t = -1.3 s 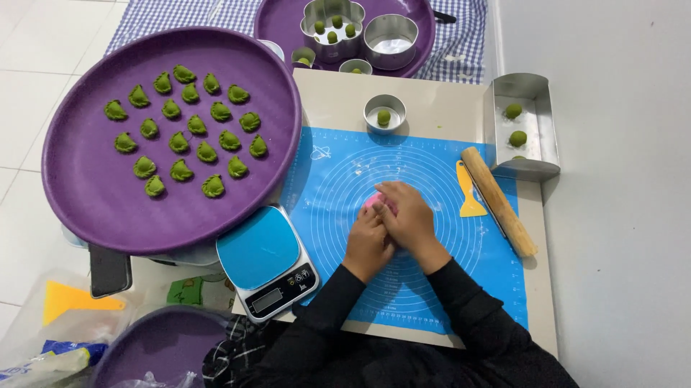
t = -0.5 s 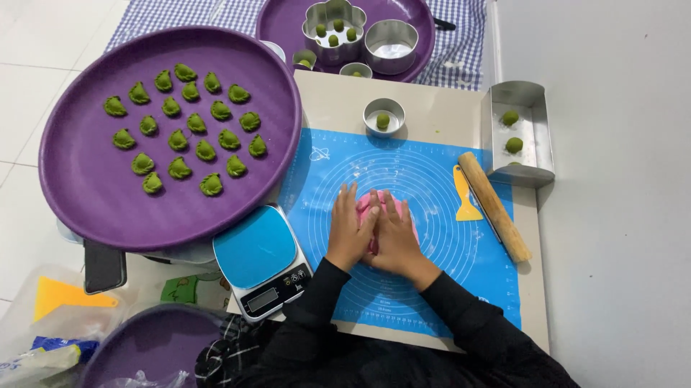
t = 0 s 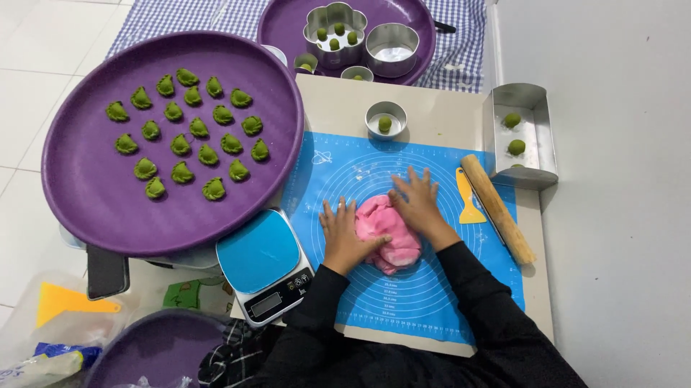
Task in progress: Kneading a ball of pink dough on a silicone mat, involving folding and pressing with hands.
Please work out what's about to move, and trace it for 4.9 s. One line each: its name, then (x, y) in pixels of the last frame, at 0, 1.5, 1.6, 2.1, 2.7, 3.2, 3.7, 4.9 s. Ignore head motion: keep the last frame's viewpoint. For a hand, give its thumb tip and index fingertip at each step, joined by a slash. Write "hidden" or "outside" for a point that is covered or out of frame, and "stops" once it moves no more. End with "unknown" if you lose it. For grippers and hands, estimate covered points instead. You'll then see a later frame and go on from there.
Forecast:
pink dough ball: (387, 232) (373, 217) (373, 217) (371, 221) (384, 230) (389, 218) (383, 216) (400, 173)
left hand: (391, 240)/(355, 201) (366, 221)/(349, 192) (361, 219)/(350, 193) (355, 222)/(359, 197) (377, 230)/(374, 200) (419, 261)/(404, 222) (375, 221)/(359, 195) (370, 222)/(355, 194)
right hand: (388, 192)/(390, 180) (373, 214)/(366, 191) (370, 223)/(364, 194) (349, 271)/(362, 220) (368, 192)/(362, 183) (355, 212)/(357, 196) (376, 223)/(392, 187) (403, 167)/(408, 152)

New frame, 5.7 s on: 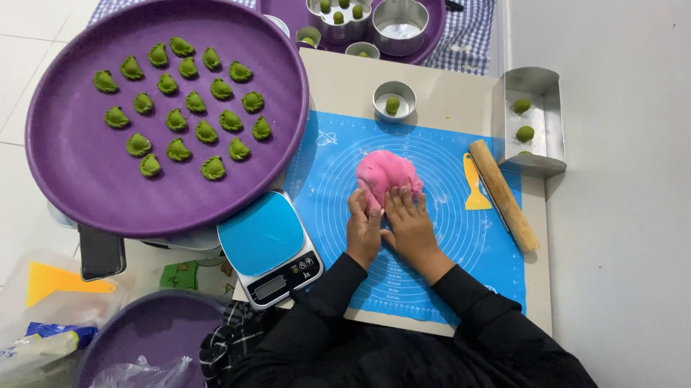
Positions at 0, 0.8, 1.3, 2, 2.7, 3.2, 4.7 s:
pink dough ball: (387, 180) (404, 179) (406, 198) (403, 204) (400, 209) (408, 208) (401, 205)
left hand: (378, 213)/(366, 189) (421, 246)/(398, 205) (376, 214)/(385, 222) (406, 231)/(379, 192) (384, 221)/(376, 185) (391, 232)/(387, 190) (399, 222)/(374, 186)
right hand: (376, 231)/(384, 195) (368, 203)/(369, 190) (376, 262)/(388, 223) (409, 171)/(407, 167) (374, 224)/(391, 210) (410, 185)/(420, 179) (410, 170)/(414, 162)

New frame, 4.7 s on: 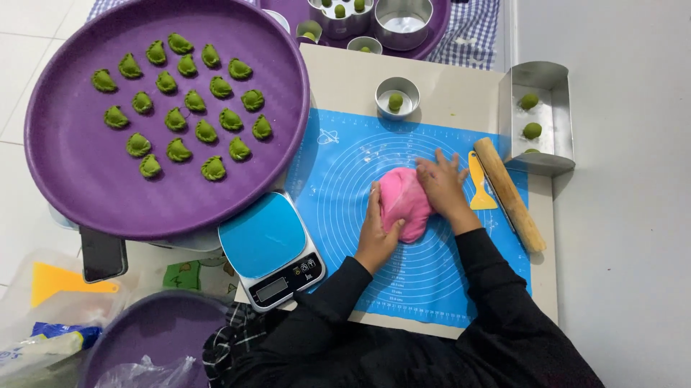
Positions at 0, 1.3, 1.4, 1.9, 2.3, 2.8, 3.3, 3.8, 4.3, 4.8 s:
pink dough ball: (405, 204) (386, 225) (388, 226) (393, 223) (395, 219) (399, 210) (401, 202) (392, 207) (396, 204) (401, 203)
left hand: (403, 221)/(377, 185) (374, 204)/(389, 206) (378, 217)/(382, 204) (368, 220)/(383, 195) (377, 216)/(376, 181) (404, 238)/(377, 183) (397, 215)/(395, 200) (392, 211)/(371, 186) (405, 209)/(395, 201) (379, 205)/(374, 183)
right hand: (414, 169)/(418, 161) (367, 266)/(366, 255) (372, 265)/(373, 255) (380, 227)/(382, 184) (389, 197)/(390, 193) (402, 178)/(422, 201) (403, 192)/(410, 194) (389, 170)/(390, 181) (414, 168)/(397, 183) (374, 233)/(376, 195)

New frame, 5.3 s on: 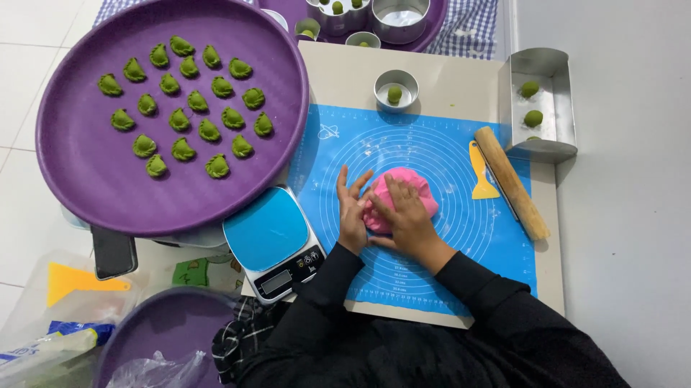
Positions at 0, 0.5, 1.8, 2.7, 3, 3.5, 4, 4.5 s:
pink dough ball: (401, 197) (404, 186) (393, 181) (408, 187) (406, 192) (402, 209) (398, 218) (400, 222)
left hand: (365, 200)/(344, 166) (406, 215)/(389, 177) (397, 179)/(382, 163) (406, 157)/(383, 150) (407, 171)/(401, 173) (397, 182)/(392, 181) (406, 197)/(404, 188) (393, 200)/(400, 198)
right hand: (364, 240)/(371, 192) (400, 187)/(405, 176) (387, 173)/(387, 166) (431, 163)/(430, 156) (423, 167)/(416, 171) (409, 189)/(411, 196) (407, 199)/(397, 181) (411, 217)/(401, 196)

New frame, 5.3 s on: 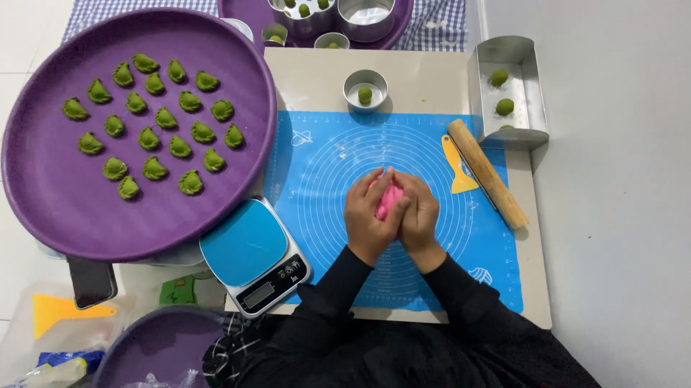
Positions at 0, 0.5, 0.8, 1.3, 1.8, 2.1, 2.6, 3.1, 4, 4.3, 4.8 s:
pink dough ball: (389, 200) (384, 201) (383, 196) (376, 199) (382, 206) (380, 195) (375, 193) (375, 212) (378, 212) (387, 208) (378, 222)
left hand: (411, 201)/(393, 171) (387, 190)/(391, 170) (398, 213)/(378, 171) (405, 241)/(381, 181) (368, 178)/(358, 169) (381, 185)/(372, 154) (385, 193)/(376, 160) (389, 245)/(372, 193) (410, 254)/(386, 201) (407, 241)/(381, 184) (369, 213)/(353, 196)
right hand: (409, 189)/(390, 178) (385, 184)/(386, 186) (400, 218)/(395, 160) (365, 212)/(375, 171) (394, 177)/(386, 171) (401, 187)/(372, 155) (375, 230)/(379, 163) (377, 249)/(383, 200) (379, 215)/(376, 188) (383, 200)/(386, 168) (396, 205)/(387, 186)

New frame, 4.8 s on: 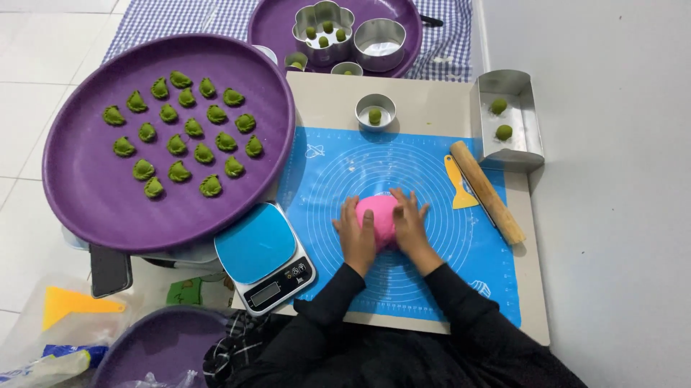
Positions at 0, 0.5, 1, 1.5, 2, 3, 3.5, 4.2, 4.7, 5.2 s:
pink dough ball: (380, 220) (384, 175) (384, 205) (386, 199) (396, 208) stops
blue and clear flour bag: (54, 366) (54, 366) (54, 366) (54, 366) (54, 366) outside (336, 172) (429, 128) (401, 130) (374, 118)
left hand: (371, 210)/(358, 196) (394, 197)/(371, 161) (388, 247)/(377, 209) (413, 231)/(398, 198) (175, 267)/(170, 259) outside (287, 190)/(306, 178) (365, 210)/(346, 189) (372, 218)/(354, 196) (372, 217)/(355, 196)
right hand: (397, 204)/(389, 188) (395, 203)/(394, 154) (383, 256)/(395, 205) (389, 211)/(391, 185) (363, 234)/(353, 224) (331, 283)/(320, 273) (386, 223)/(346, 218) (454, 153)/(473, 148) (429, 133)/(448, 134) (407, 115)/(425, 104)

